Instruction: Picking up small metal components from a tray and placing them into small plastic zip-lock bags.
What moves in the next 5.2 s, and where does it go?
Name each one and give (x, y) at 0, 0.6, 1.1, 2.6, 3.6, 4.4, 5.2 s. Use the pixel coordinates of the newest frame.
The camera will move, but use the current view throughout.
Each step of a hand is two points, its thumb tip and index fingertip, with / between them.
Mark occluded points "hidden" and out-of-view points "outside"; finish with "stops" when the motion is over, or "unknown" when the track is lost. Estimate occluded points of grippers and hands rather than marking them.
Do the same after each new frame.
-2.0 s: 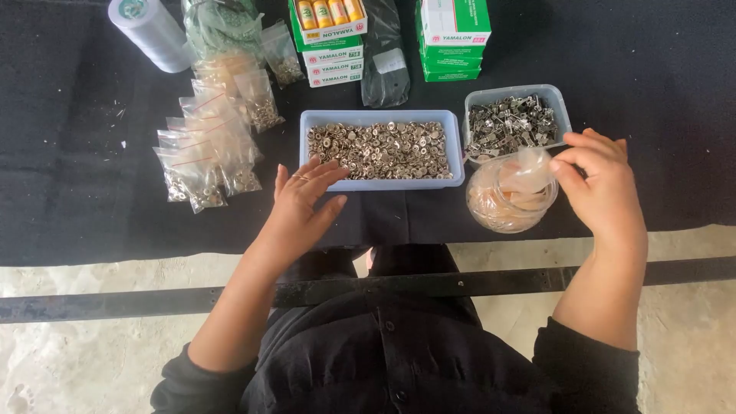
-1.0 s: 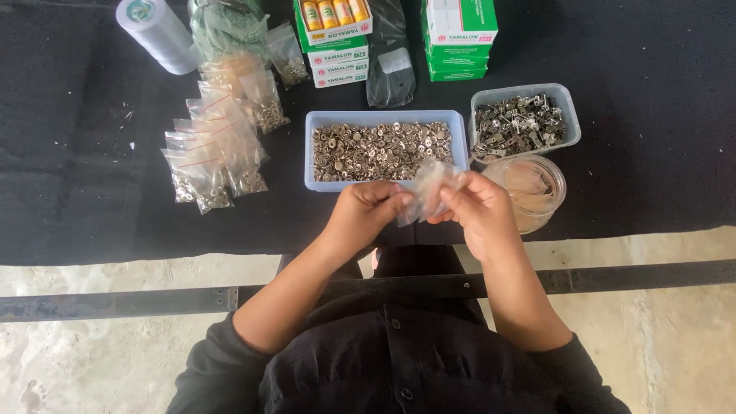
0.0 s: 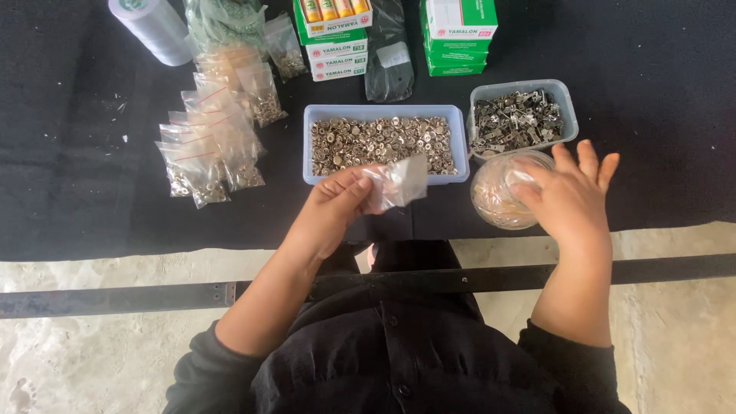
small clear zip-lock bag: (398, 184) (390, 192) (380, 182) (361, 267) (329, 176) (340, 131) (347, 140)
left hand: (367, 180)/(385, 171) (364, 189)/(374, 185) (366, 198)/(377, 160) (372, 280)/(393, 253) (331, 175)/(336, 149) (350, 136)/(342, 119) (362, 149)/(350, 129)
right hand: (517, 183)/(515, 166) (413, 187)/(412, 192) (392, 195)/(384, 213) (370, 279)/(390, 284) (392, 162)/(400, 152) (404, 148)/(393, 141) (405, 174)/(396, 154)

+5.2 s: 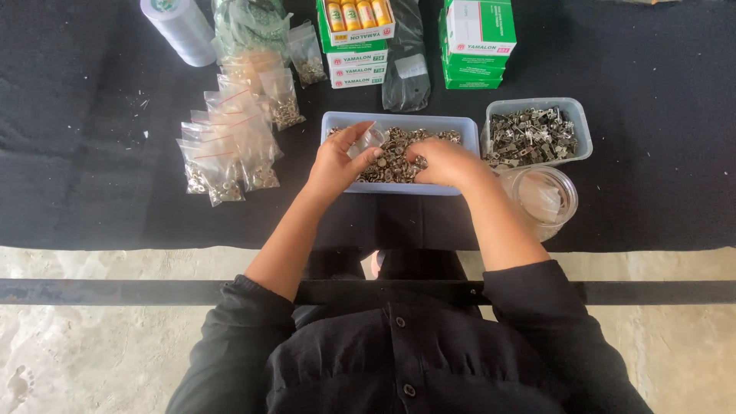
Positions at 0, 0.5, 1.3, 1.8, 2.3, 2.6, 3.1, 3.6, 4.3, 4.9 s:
small clear zip-lock bag: (366, 144) (368, 144) (380, 150) stops
handful of small metal components: (420, 163) (420, 158) (409, 138) (404, 138) (405, 137) (404, 136) (404, 141) (395, 143) hidden hidden
right hand: (420, 180)/(412, 161) (416, 153)/(413, 145) (404, 143)/(399, 127) (403, 146)/(395, 130) (401, 144)/(396, 127) (400, 145)/(394, 129) (403, 145)/(394, 129) (402, 142)/(386, 121) (424, 96)/(389, 87) (405, 164)/(396, 143)

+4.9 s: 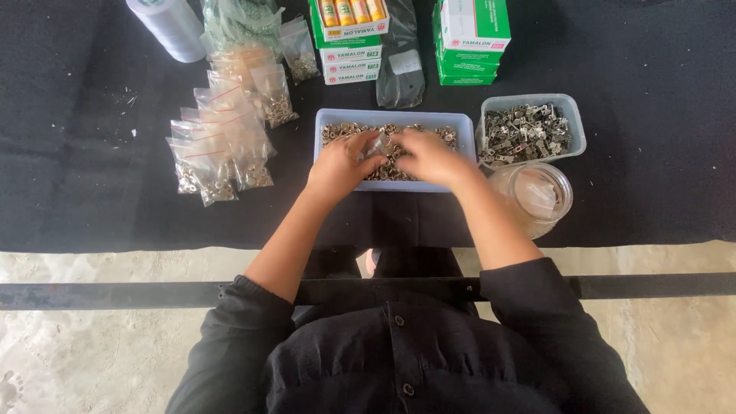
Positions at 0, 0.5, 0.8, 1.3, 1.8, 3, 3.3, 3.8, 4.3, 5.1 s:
handful of small metal components: hidden (415, 150) (413, 144) (410, 139) (407, 136) (394, 133) (393, 133) (390, 138) (383, 141) hidden
left hand: (382, 160)/(377, 135) (382, 156)/(372, 130) (381, 155)/(367, 131) (381, 158)/(373, 132) (381, 160)/(374, 133) (381, 160)/(373, 133) (381, 160)/(373, 134) (380, 158)/(373, 133) (379, 161)/(373, 135) (376, 143)/(371, 125)
right hand: (402, 162)/(393, 141) (417, 154)/(408, 148) (414, 140)/(409, 129) (409, 146)/(404, 127) (405, 142)/(400, 125) (392, 140)/(385, 125) (395, 142)/(385, 127) (393, 143)/(381, 130) (385, 118)/(377, 110) (423, 103)/(400, 89)

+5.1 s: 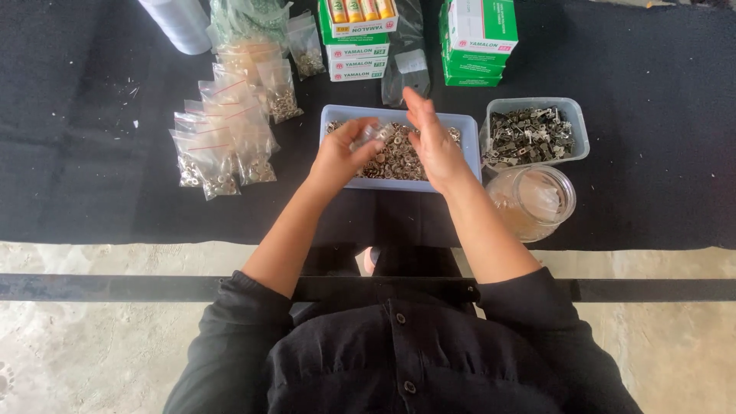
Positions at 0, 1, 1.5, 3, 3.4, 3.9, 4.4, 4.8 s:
small clear zip-lock bag: (371, 137) (400, 150) (405, 156) (301, 106) (295, 100) (286, 99) stops
left hand: (381, 142)/(376, 123) (410, 177)/(414, 164) (407, 168)/(420, 170) (307, 103)/(311, 99) (297, 94)/(297, 85) (277, 81)/(277, 59) (358, 162)/(351, 126) (404, 190)/(412, 154)
right hand: (430, 102)/(407, 88) (406, 129)/(413, 135) (411, 130)/(411, 129) (435, 186)/(429, 183) (443, 203)/(438, 201) (518, 195)/(514, 185) (539, 197)/(542, 195) (576, 180)/(572, 184)

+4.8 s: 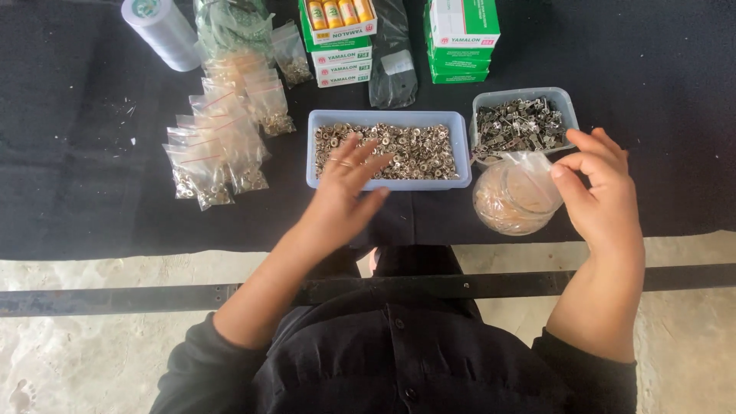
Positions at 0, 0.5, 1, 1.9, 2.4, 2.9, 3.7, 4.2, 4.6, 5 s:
small clear zip-lock bag: (532, 179) (421, 180) (402, 192) (394, 198) (391, 230) (369, 257) (305, 171) (350, 130) (351, 141) (357, 145)
handful of small metal components: hidden hidden hidden hidden hidden hidden hidden (394, 158) (406, 149) (407, 146)
left hand: (386, 191)/(390, 155) (410, 183)/(413, 183) (385, 196)/(388, 179) (393, 209)/(394, 197) (393, 246)/(398, 221) (372, 282)/(391, 258) (309, 169)/(313, 140) (366, 140)/(358, 117) (374, 154)/(362, 133) (374, 159)/(363, 132)
right hand: (559, 170)/(555, 175) (488, 168)/(442, 163) (434, 178)/(427, 186) (416, 207)/(404, 187) (396, 251)/(382, 228) (377, 275)/(375, 276) (387, 165)/(388, 163) (395, 168)/(388, 156) (399, 147)/(394, 132) (404, 138)/(401, 127)

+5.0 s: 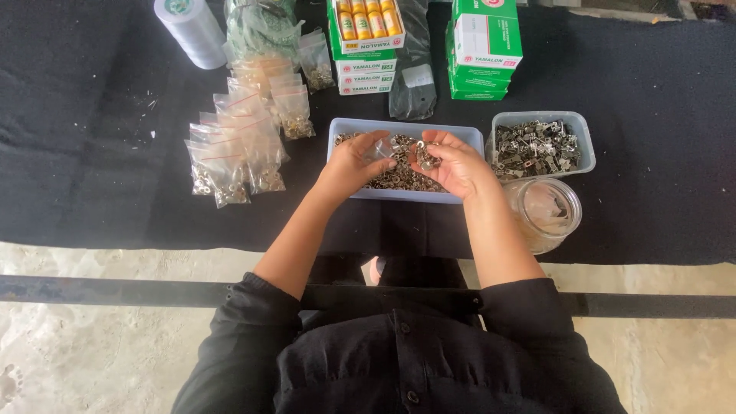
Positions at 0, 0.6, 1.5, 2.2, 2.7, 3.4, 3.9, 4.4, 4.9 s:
handful of small metal components: (428, 156) (415, 149) (408, 142) (406, 139) (405, 141) stops
right hand: (426, 148)/(423, 137) (419, 153)/(416, 138) (401, 149)/(398, 134) stops

